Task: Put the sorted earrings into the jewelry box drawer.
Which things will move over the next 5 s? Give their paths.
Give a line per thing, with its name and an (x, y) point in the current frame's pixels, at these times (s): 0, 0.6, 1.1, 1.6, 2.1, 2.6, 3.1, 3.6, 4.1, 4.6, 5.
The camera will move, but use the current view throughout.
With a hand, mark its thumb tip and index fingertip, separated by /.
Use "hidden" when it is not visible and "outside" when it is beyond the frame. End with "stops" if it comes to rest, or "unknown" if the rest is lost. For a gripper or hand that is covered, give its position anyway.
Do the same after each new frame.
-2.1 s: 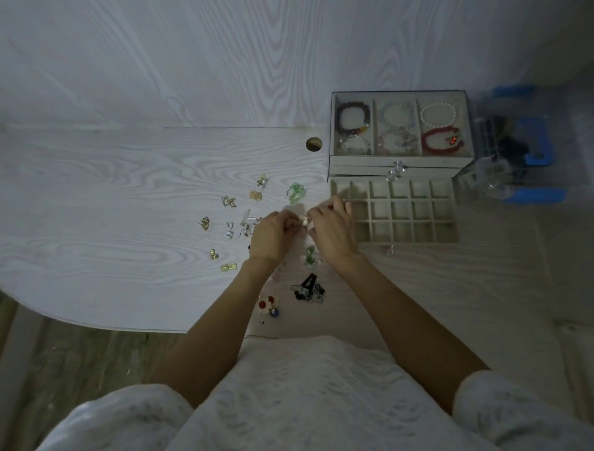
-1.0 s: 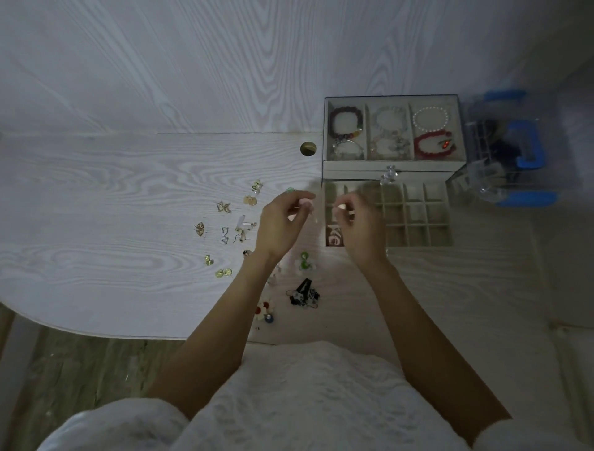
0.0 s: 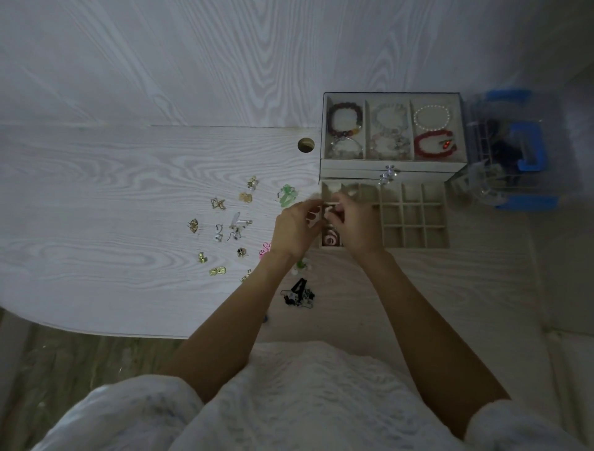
translucent green earrings: (287, 195) (287, 195) (283, 193) (312, 195) (329, 192) stops
green and white flower earring: (300, 257) (300, 257) (300, 257) (300, 257) (300, 257) (300, 257) (300, 257) (300, 257) (314, 263) (352, 193) (351, 193)
green and white flower earring: (301, 266) (301, 266) (301, 266) (301, 266) (301, 266) (301, 266) (301, 266) (301, 266) (297, 259) (298, 253) (350, 189)
left hand: (325, 219)/(322, 201) (309, 212)/(309, 197) (284, 201)/(281, 188) (310, 197)/(308, 188) (320, 200)/(322, 185) (324, 207)/(322, 190) (322, 207)/(321, 189) (291, 242)/(300, 229) (292, 260)/(293, 252) (291, 256)/(295, 248) (347, 194)/(348, 182)
right hand: (328, 211)/(331, 202) (335, 211)/(339, 213) (295, 197)/(290, 182) (321, 197)/(320, 194) (341, 193)/(338, 190) (344, 198)/(341, 198) (333, 190)/(332, 189) (320, 251)/(314, 245) (318, 266)/(324, 264) (354, 196)/(351, 187) (366, 208)/(361, 202)

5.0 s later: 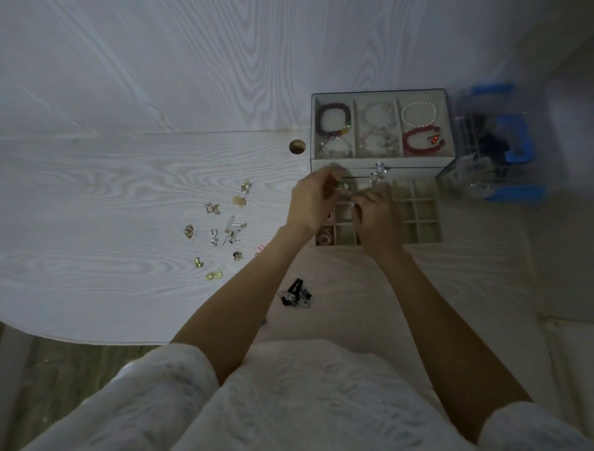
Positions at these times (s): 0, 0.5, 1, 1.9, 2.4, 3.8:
black ribbon earring: (303, 295) (303, 295) (303, 290) (323, 278) (331, 263) (348, 212)
black ribbon earring: (291, 293) (291, 293) (294, 289) (302, 279) (300, 276) (344, 210)
left hand: (339, 193)/(340, 181) (308, 206)/(309, 205) (300, 300)/(293, 274) (298, 281)/(296, 275) (298, 273)/(293, 267) (334, 212)/(344, 195)
right hand: (359, 206)/(353, 201) (352, 224)/(343, 217) (298, 303)/(298, 276) (321, 286)/(320, 271) (335, 256)/(332, 254) (359, 212)/(350, 202)

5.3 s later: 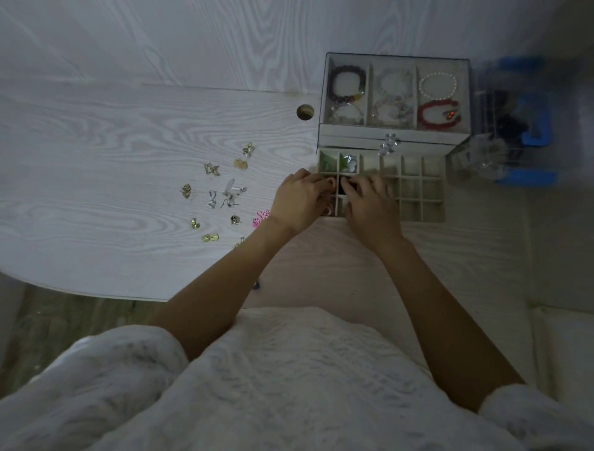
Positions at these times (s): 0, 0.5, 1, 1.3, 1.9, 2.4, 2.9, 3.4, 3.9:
red, white and blue earring: hidden (250, 282) (255, 273) (304, 254) (357, 206) (352, 203) (347, 204) stops
red, white and blue earring: (234, 278) (234, 278) (233, 278) (245, 265) (348, 203) (345, 205) stops
left hand: (322, 199)/(326, 194) (244, 239)/(248, 229) (242, 279)/(242, 272) (256, 267)/(257, 259) (350, 210)/(350, 195) (340, 204)/(342, 202) (331, 217)/(329, 216) (245, 215)/(243, 207) (250, 210)/(253, 210)
right hand: (351, 202)/(349, 180) (290, 249)/(283, 240) (256, 274)/(254, 262) (299, 253)/(295, 250) (357, 216)/(353, 205) (352, 208)/(353, 201) (359, 203)/(356, 200) (271, 217)/(268, 207) (283, 209)/(277, 204)

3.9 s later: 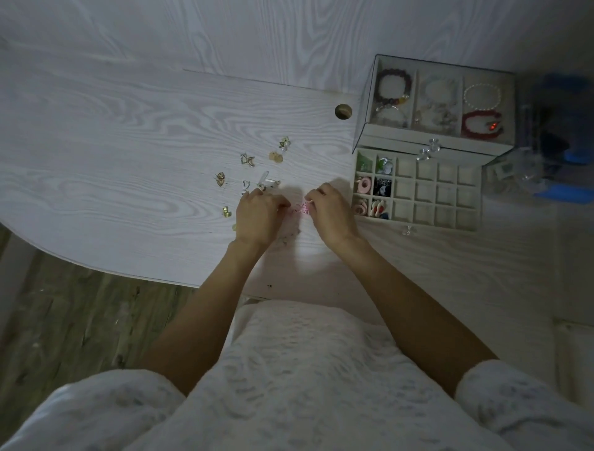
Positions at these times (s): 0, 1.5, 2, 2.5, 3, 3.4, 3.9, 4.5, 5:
bright pink flower earring: (304, 206) (403, 207) (407, 211) stops
bright pink flower earring: (291, 210) (377, 196) (399, 210) stops
pale crystal drop earring: (293, 233) (293, 233) (293, 233) (293, 233) (293, 233) (293, 233) (288, 234) (330, 238) (436, 215)
pale crystal drop earring: (285, 241) (285, 241) (285, 241) (285, 241) (285, 241) (285, 241) (276, 240) (292, 233) (397, 219)
left hand: (284, 203)/(285, 203) (372, 197)/(369, 191) (395, 209)/(397, 207) (392, 214)/(387, 216) (381, 215)/(395, 208) (269, 242)/(272, 223) (274, 247)/(272, 229) (291, 235)/(287, 229) (390, 223)/(385, 216)
right hand: (316, 204)/(309, 200) (405, 204)/(406, 200) (413, 217)/(409, 208) (404, 214)/(402, 215) (402, 210)/(406, 209) (313, 239)/(305, 224) (297, 239)/(284, 227) (329, 237)/(327, 233) (427, 209)/(426, 204)

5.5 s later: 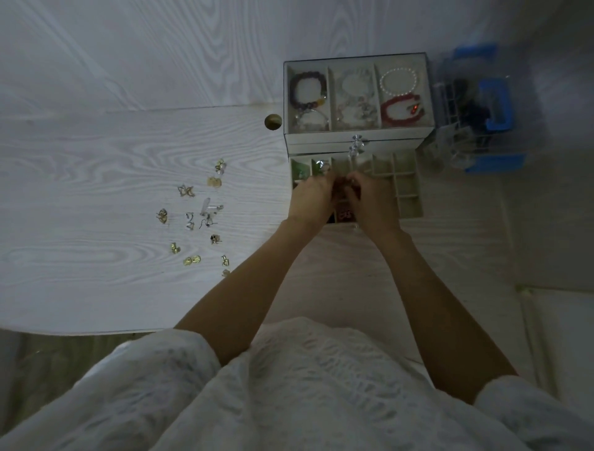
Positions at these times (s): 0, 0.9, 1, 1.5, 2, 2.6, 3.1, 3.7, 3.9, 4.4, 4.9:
silver and white bar earring: (211, 215) (211, 215) (211, 215) (235, 210) (247, 219) (302, 192) (341, 165) stops
silver and white bar earring: (205, 206) (209, 205) (209, 205) (212, 205) (224, 212) (233, 216) (287, 181) (340, 162) stops
left hand: (336, 187)/(334, 179) (201, 215)/(200, 195) (203, 213)/(201, 195) (211, 207)/(210, 201) (219, 215)/(221, 207) (226, 222)/(231, 214) (275, 187)/(280, 181) (340, 163)/(344, 152) (328, 176)/(340, 164) (323, 188)/(323, 184) (216, 185)/(200, 169)
right hand: (348, 187)/(344, 182) (228, 208)/(220, 203) (222, 207)/(215, 202) (238, 208)/(241, 202) (263, 215)/(253, 211) (310, 193)/(304, 190) (338, 169)/(335, 161) (360, 192)/(353, 179) (357, 194)/(352, 179) (340, 192)/(335, 184) (232, 171)/(225, 166)

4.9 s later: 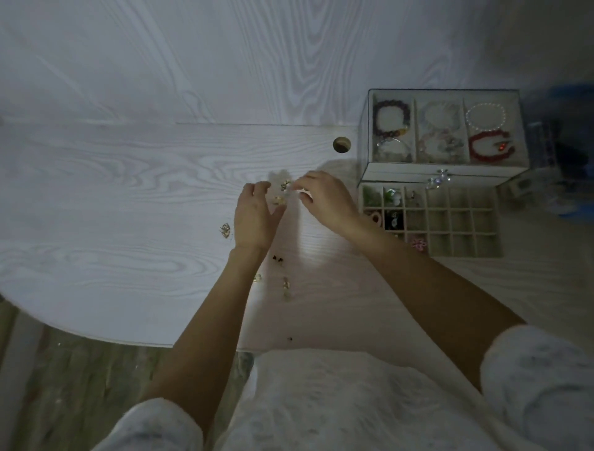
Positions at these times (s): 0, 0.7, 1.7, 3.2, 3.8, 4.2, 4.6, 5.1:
gold flower stud earrings: (286, 186) (310, 208) (433, 219) stops
round gold earrings: (278, 200) (286, 211) (317, 232) (433, 199) stops
gold and pearl earrings: (286, 286) (286, 286) hidden hidden (288, 286) (311, 278) (316, 277) (434, 260)
black and gold stud earrings: (278, 259) (278, 259) (278, 259) (278, 259) (278, 259) (279, 259) (291, 267) (311, 262)
left hand: (284, 204)/(267, 187) (285, 214)/(287, 211) (322, 235)/(327, 232) (311, 258)/(314, 250) (263, 277)/(260, 258) (278, 265)/(283, 257) (298, 268)/(289, 269) (313, 265)/(310, 262)
right hand: (303, 193)/(295, 187) (323, 211)/(313, 210) (441, 222)/(440, 211) (380, 262)/(374, 260) (290, 293)/(283, 285) (318, 281)/(310, 278) (321, 280)/(318, 280) (427, 258)/(427, 254)

